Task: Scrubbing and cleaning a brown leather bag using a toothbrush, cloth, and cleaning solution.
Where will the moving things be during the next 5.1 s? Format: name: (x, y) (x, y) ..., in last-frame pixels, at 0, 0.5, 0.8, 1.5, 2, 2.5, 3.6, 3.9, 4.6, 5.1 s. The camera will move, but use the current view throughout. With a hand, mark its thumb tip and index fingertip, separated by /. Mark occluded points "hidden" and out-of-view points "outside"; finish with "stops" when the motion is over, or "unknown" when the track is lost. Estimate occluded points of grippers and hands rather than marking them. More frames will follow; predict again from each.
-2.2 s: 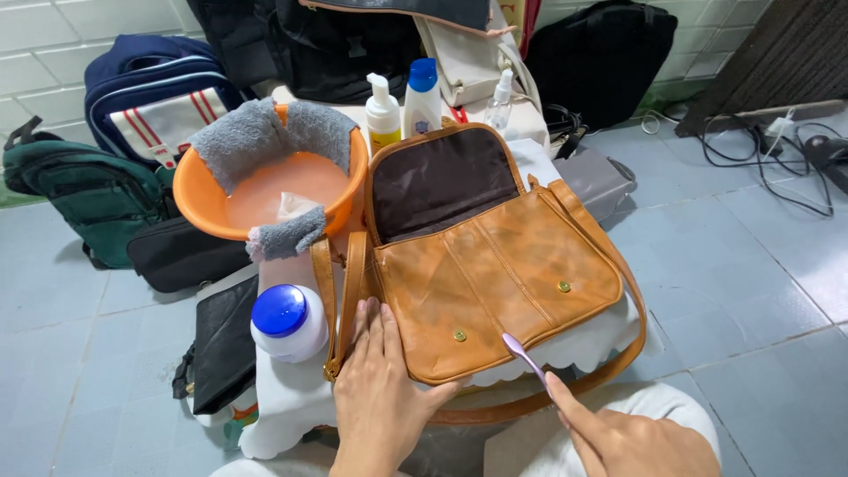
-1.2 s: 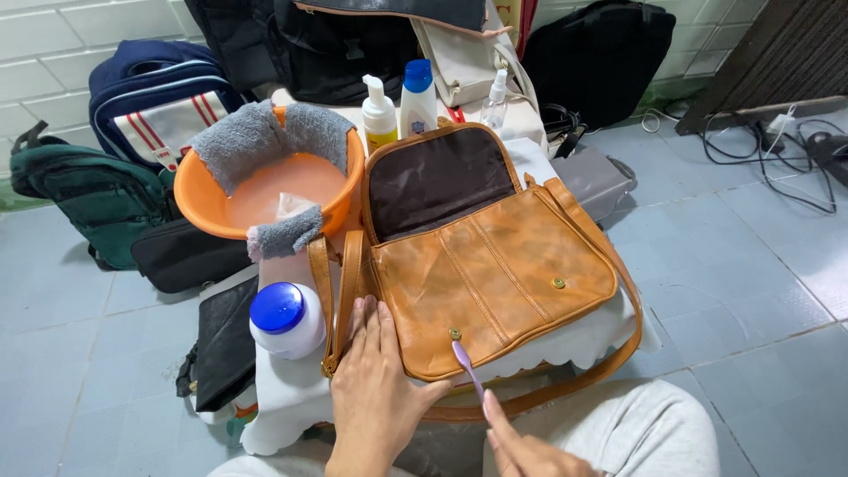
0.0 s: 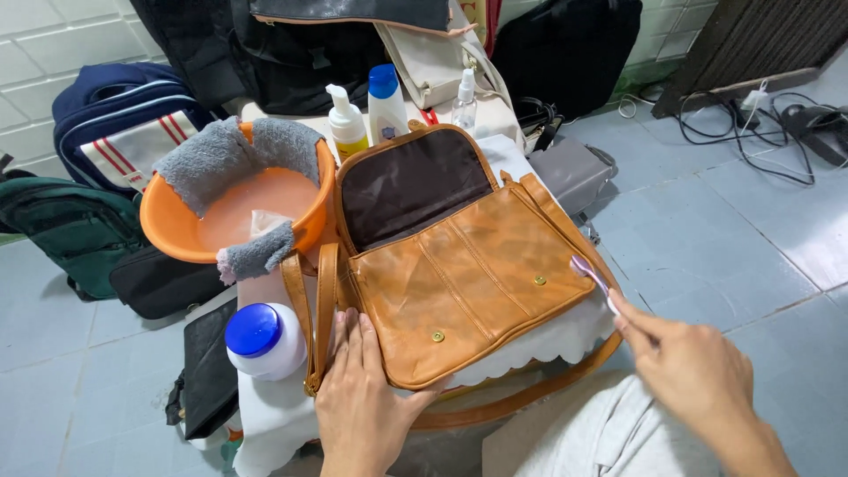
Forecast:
purple and white toothbrush: (603, 288) (570, 286) (574, 260) (541, 230) (486, 230) (441, 262) (457, 234) (445, 235) (442, 262) (480, 317)
right hand: (618, 330)/(604, 309) (587, 315)/(576, 304) (592, 283)/(589, 283) (560, 259)/(546, 249) (513, 252)/(501, 232) (472, 283)/(455, 267) (479, 267)/(468, 247) (467, 261)/(459, 247) (468, 290)/(456, 270) (514, 348)/(494, 313)

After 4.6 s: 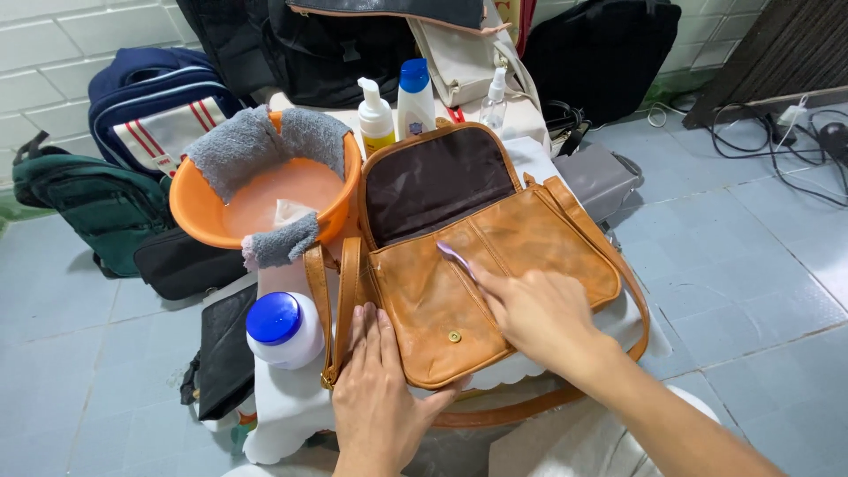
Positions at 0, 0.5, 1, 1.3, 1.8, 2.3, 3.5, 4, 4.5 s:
purple and white toothbrush: (464, 264) (500, 321) (477, 278) (534, 345) (508, 316) (488, 253) (540, 309) (480, 232) (486, 244)
right hand: (488, 293)/(476, 272) (533, 355)/(514, 318) (505, 311)/(493, 276) (572, 384)/(546, 349) (539, 352)/(526, 317) (520, 290)/(493, 238) (573, 342)/(550, 314) (507, 258)/(497, 241) (512, 270)/(494, 250)

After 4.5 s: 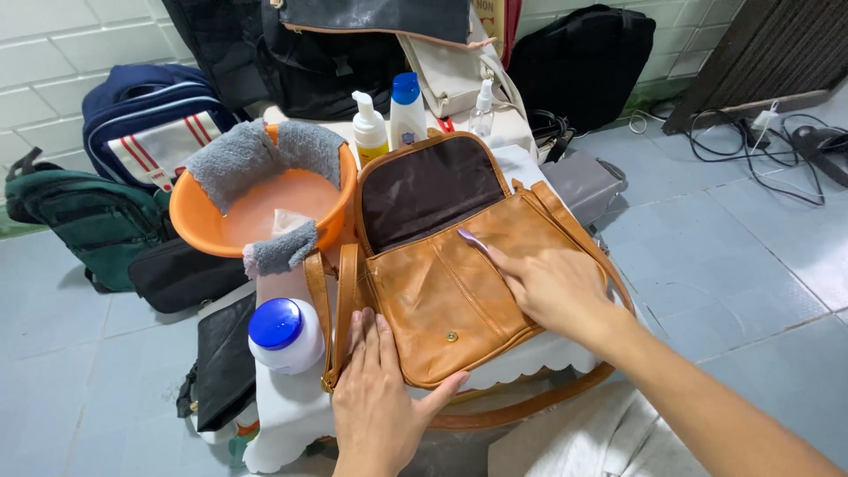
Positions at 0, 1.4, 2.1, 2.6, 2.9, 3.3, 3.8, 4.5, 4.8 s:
purple and white toothbrush: (484, 246) (529, 360) (447, 389) (435, 387) (511, 342) (446, 334) (385, 300) (565, 258) (546, 228)
left hand: (462, 377)/(374, 324) (465, 380)/(376, 322) (447, 397)/(378, 321) (446, 396)/(377, 322) (455, 391)/(377, 321) (451, 389)/(375, 321) (436, 396)/(375, 323) (457, 390)/(376, 322) (456, 387)/(373, 322)
right hand: (510, 272)/(491, 253) (547, 422)/(536, 387) (483, 447)/(475, 408) (471, 442)/(460, 404) (525, 393)/(516, 358) (480, 384)/(460, 347) (401, 339)/(399, 299) (586, 284)/(577, 274) (562, 256)/(555, 242)

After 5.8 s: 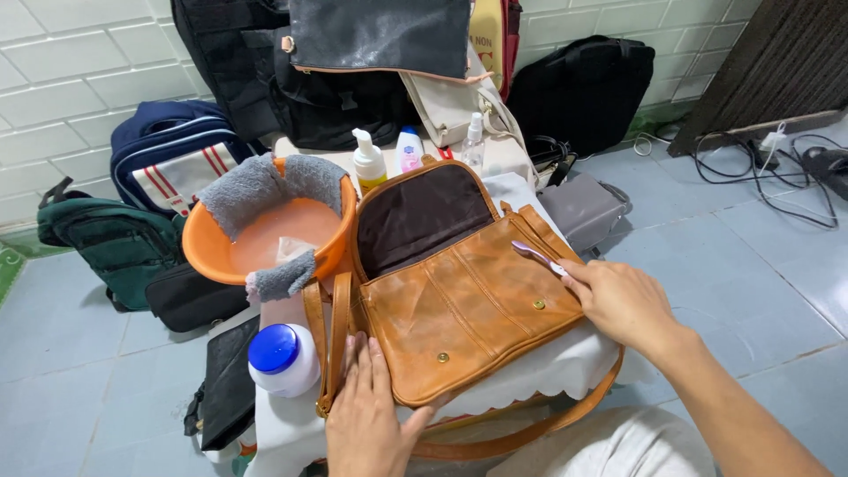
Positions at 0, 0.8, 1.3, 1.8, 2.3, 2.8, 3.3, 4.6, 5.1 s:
purple and white toothbrush: (549, 264) (597, 293) (573, 264) (597, 287) (597, 277) (582, 262) (606, 290) (546, 359) (547, 369)
left hand: (438, 403)/(369, 345) (575, 389)/(542, 320) (585, 339)/(572, 299) (590, 336)/(573, 300) (590, 335)/(573, 302) (580, 313)/(562, 300) (550, 286)/(548, 298) (525, 278)/(522, 286) (524, 280)/(520, 289)
right hand: (571, 279)/(562, 276) (605, 320)/(605, 307) (599, 274)/(595, 268) (623, 306)/(622, 306) (621, 293)/(615, 294) (607, 272)/(601, 281) (628, 306)/(628, 330) (569, 384)/(570, 403) (568, 398)/(572, 413)

